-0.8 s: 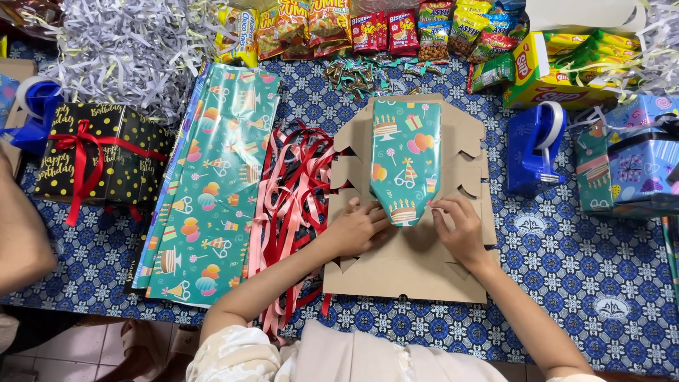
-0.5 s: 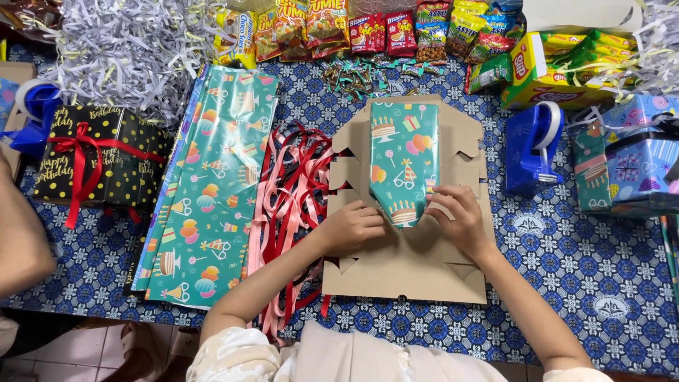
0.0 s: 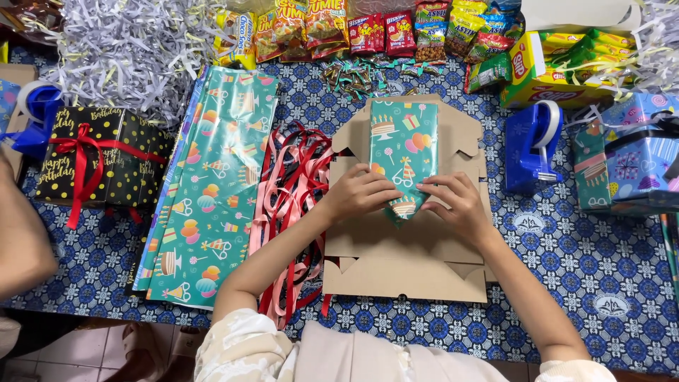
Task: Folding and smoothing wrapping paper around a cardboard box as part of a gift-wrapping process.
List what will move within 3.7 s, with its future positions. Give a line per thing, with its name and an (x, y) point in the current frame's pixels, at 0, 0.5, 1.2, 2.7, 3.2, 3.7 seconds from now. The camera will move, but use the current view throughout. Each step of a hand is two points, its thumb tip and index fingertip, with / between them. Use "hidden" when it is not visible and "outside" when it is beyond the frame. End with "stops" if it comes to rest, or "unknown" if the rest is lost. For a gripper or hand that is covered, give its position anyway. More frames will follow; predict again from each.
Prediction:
right hand: (418, 205)/(417, 185) (415, 197)/(414, 189) (416, 191)/(416, 190) (428, 192)/(427, 198) (422, 196)/(418, 203) (409, 210)/(408, 213)

